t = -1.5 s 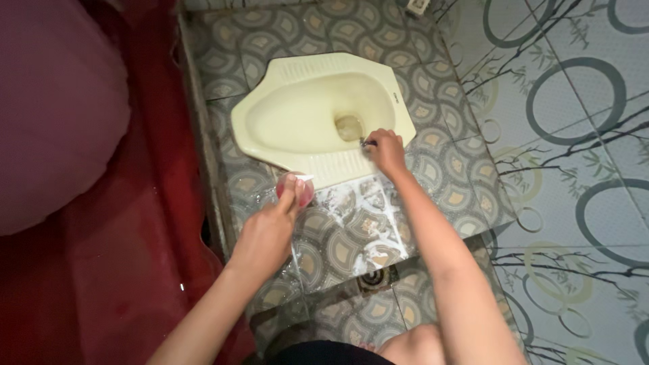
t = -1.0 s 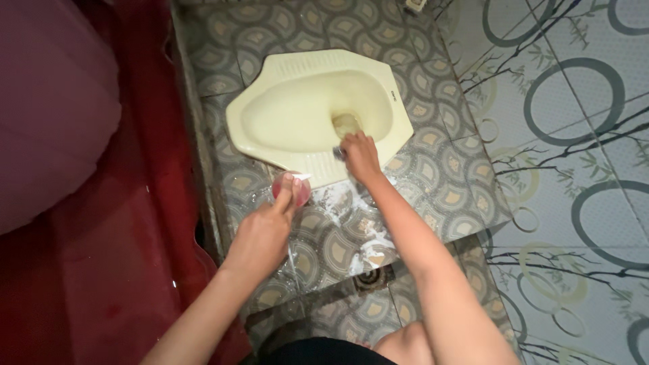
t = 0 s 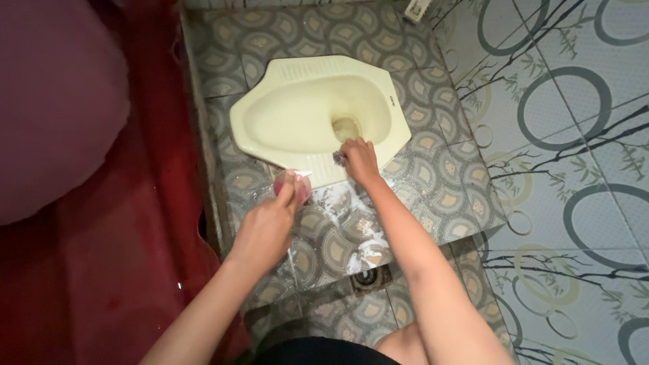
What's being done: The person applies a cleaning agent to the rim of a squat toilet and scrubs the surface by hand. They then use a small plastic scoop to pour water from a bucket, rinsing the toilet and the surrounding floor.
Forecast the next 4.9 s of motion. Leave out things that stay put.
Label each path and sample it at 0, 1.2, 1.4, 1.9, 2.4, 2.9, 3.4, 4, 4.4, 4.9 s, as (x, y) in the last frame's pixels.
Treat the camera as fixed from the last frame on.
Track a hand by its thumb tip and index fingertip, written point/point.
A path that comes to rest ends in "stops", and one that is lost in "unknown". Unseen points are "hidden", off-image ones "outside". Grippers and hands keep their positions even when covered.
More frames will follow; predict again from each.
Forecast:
steel wool scrubber: (340, 158) (398, 172) (383, 161) (371, 147) (375, 150) (380, 171) (368, 167) (371, 155) (378, 151) (386, 145)
left hand: (277, 223)/(292, 186) (278, 231)/(287, 198) (276, 227)/(293, 185) (282, 218)/(294, 186) (290, 218)/(299, 184) (285, 221)/(296, 190) (286, 222)/(300, 187) (283, 227)/(299, 183) (292, 222)/(298, 193) (286, 228)/(300, 188)
right hand: (348, 160)/(344, 160) (394, 173)/(397, 167) (383, 166)/(384, 159) (373, 150)/(375, 146) (378, 152)/(378, 148) (385, 172)/(382, 169) (371, 171)/(370, 167) (373, 160)/(375, 155) (378, 153)/(379, 150) (387, 144)/(388, 141)

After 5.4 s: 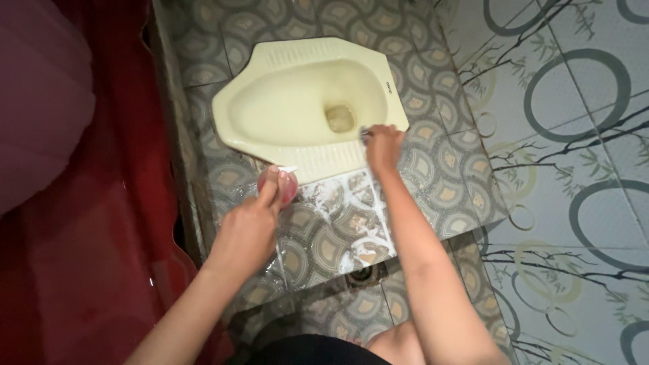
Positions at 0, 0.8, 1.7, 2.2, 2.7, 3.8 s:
steel wool scrubber: (366, 136) (367, 136) (346, 157) (316, 168) (295, 191) hidden
red soap bottle with white pump: (278, 186) (278, 186) (278, 186) (280, 202) (260, 214) (228, 203)
left hand: (261, 224)/(275, 181) (269, 218)/(280, 187) (262, 224)/(278, 184) (278, 201)/(272, 183) (242, 219)/(248, 195) (211, 233)/(228, 202)
right hand: (370, 138)/(371, 135) (374, 138)/(374, 136) (360, 158)/(358, 154) (327, 173)/(321, 168) (297, 190)/(297, 187) (318, 184)/(316, 183)

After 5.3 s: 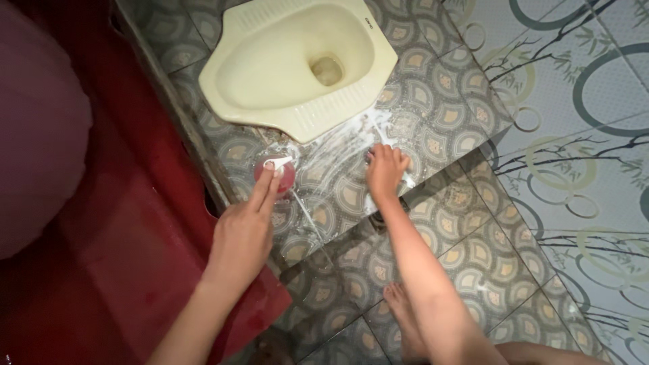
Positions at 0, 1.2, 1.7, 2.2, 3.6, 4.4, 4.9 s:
right hand: (372, 157)/(370, 156) (380, 148)/(375, 145) (361, 159)/(361, 158) (332, 197)/(326, 190) (318, 155)/(314, 154) (311, 161)/(304, 158) (327, 135)/(326, 136)

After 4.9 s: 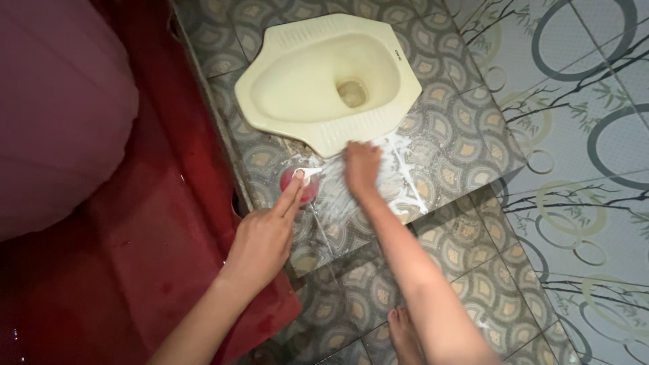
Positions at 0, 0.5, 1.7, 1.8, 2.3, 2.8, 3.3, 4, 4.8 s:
steel wool scrubber: hidden hidden hidden hidden hidden (398, 191) (382, 185) (383, 160) (400, 128)
left hand: (283, 231)/(293, 188) (286, 231)/(296, 188) (286, 231)/(296, 190) (287, 226)/(294, 187) (282, 225)/(294, 183) (285, 221)/(296, 185) (286, 219)/(293, 180) (286, 227)/(299, 185) (297, 236)/(297, 194)
right hand: (349, 153)/(348, 153) (384, 141)/(382, 140) (380, 163)/(378, 162) (350, 202)/(346, 197) (370, 212)/(367, 205) (396, 192)/(395, 192) (385, 185)/(383, 183) (385, 162)/(383, 161) (399, 130)/(399, 126)

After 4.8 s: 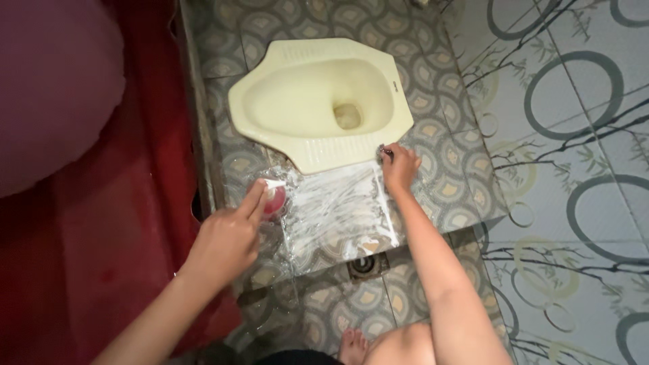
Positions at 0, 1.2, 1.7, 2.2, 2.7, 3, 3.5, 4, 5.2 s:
steel wool scrubber: (384, 153) (382, 132) (374, 131) (367, 135) (371, 135) (368, 139) (370, 135) (362, 135) (360, 139)
left hand: (250, 236)/(259, 194) (249, 232)/(263, 193) (252, 232)/(265, 196) (248, 233)/(265, 192) (253, 230)/(262, 197) (250, 231)/(263, 195) (257, 229)/(267, 196) (254, 228)/(265, 195) (264, 225)/(269, 195)
right hand: (383, 155)/(384, 151) (388, 136)/(382, 133) (383, 132)/(378, 129) (381, 139)/(373, 133) (379, 140)/(373, 136) (378, 142)/(371, 137) (378, 140)/(372, 133) (372, 142)/(364, 133) (369, 144)/(362, 138)

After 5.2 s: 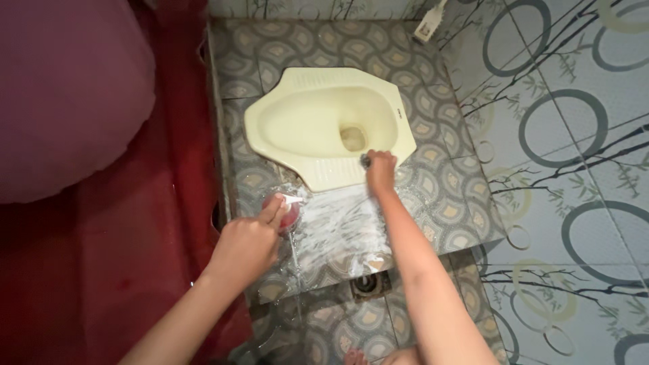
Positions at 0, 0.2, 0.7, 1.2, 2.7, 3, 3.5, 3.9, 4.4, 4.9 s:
steel wool scrubber: (366, 161) (376, 167) (382, 167) (360, 170) (414, 185) (358, 226) (378, 203) (333, 183) (284, 153) (309, 167)
left hand: (273, 234)/(280, 205) (273, 236)/(277, 206) (270, 239)/(281, 212) (270, 246)/(284, 207) (262, 233)/(280, 207) (260, 229)/(278, 205) (263, 229)/(279, 200) (279, 202)/(276, 194) (272, 201)/(275, 190) (264, 200)/(266, 180)
right hand: (374, 167)/(368, 160) (384, 170)/(377, 164) (387, 172)/(382, 163) (370, 176)/(361, 166) (420, 191)/(415, 181) (373, 227)/(364, 219) (380, 208)/(375, 201) (338, 187)/(334, 178) (294, 153)/(284, 148) (313, 167)/(306, 163)

